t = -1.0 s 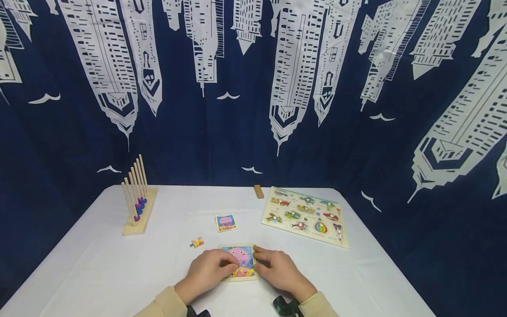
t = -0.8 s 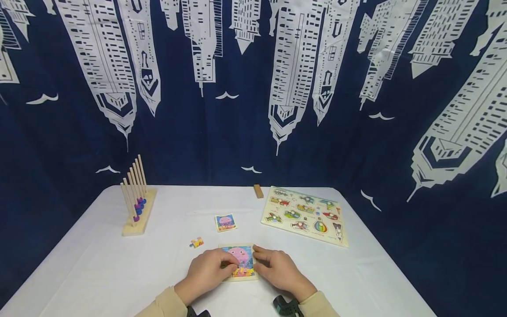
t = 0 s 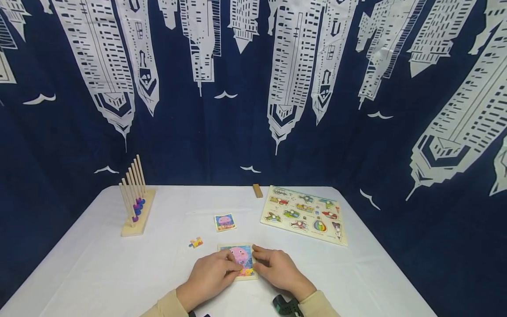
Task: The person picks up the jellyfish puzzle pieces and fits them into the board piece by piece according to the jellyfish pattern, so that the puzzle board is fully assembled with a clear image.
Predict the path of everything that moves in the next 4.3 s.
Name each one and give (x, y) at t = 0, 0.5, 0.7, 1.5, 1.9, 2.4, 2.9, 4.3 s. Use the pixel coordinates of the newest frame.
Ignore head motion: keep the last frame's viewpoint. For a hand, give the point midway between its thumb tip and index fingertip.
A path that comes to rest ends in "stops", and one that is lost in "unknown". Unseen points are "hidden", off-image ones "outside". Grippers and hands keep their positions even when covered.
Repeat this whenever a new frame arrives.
yellow and blue jigsaw corner piece: (196, 242) (196, 242) (196, 243) (195, 244) (194, 243) (195, 244) (197, 244) (226, 271)
left hand: (246, 271) (240, 265) (218, 247) (200, 243) (202, 245) (203, 242) (205, 243) (234, 271)

